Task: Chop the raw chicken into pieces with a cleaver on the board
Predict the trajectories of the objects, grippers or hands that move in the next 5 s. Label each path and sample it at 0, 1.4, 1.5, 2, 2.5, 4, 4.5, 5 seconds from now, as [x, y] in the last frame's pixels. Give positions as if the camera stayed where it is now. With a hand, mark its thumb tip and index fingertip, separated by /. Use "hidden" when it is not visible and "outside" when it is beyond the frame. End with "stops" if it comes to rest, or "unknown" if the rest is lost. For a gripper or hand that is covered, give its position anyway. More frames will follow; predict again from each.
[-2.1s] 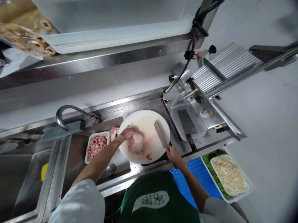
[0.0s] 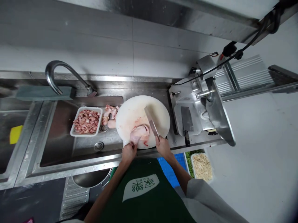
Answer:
steel cleaver: [151, 122] [153, 114] [155, 106] [148, 129] [142, 123] [142, 119] [150, 103] [146, 114]
right hand: [156, 137]/[155, 140] [159, 131]/[158, 133] [159, 128]/[158, 128] [153, 142]/[153, 145] [148, 138]/[148, 140] [147, 132]/[148, 130] [152, 129]/[154, 126] [153, 129]/[153, 128]

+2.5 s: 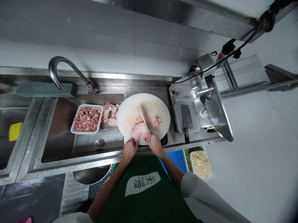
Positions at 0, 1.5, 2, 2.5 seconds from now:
steel cleaver: [143, 120] [144, 116] [152, 100] [148, 111]
right hand: [149, 134]/[148, 136] [148, 129]/[149, 126] [154, 125]/[155, 122] [154, 125]/[154, 124]

